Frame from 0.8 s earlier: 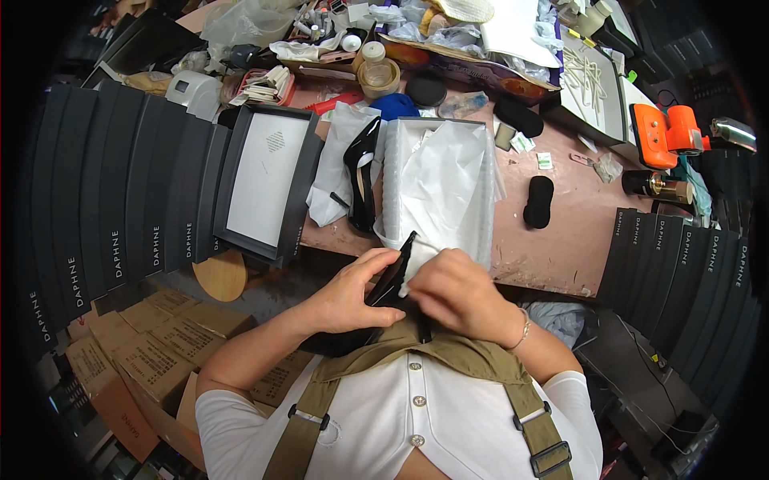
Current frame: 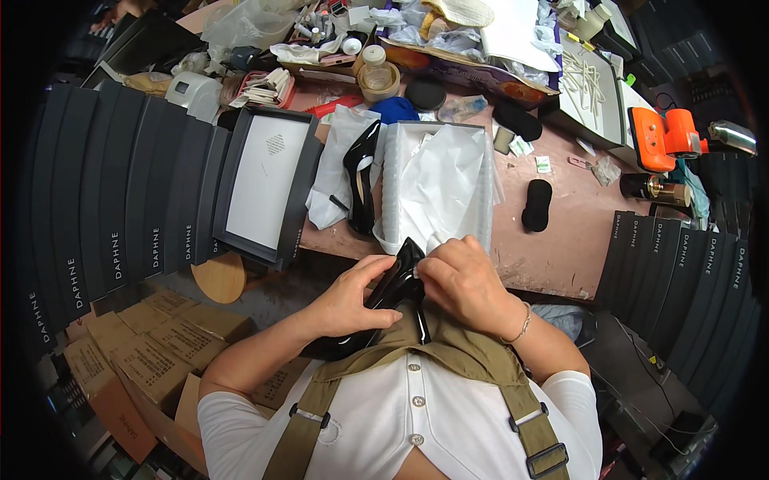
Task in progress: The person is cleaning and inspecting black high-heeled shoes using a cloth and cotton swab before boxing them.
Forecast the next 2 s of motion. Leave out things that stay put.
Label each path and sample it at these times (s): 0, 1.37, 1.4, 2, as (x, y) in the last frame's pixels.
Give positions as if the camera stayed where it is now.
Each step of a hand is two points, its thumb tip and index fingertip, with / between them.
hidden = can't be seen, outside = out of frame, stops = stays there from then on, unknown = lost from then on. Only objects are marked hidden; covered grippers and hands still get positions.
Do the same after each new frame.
black patent high-heeled shoe: (384, 296) (377, 299) (377, 299) (368, 302)
small white cleaning cloth: (430, 248) (438, 230) (435, 228) (410, 242)
left hand: (394, 316)/(395, 259) (374, 253)/(407, 261) stops
right hand: (420, 294)/(417, 283) (447, 240)/(452, 235) (447, 242)/(451, 237) (403, 277)/(402, 268)

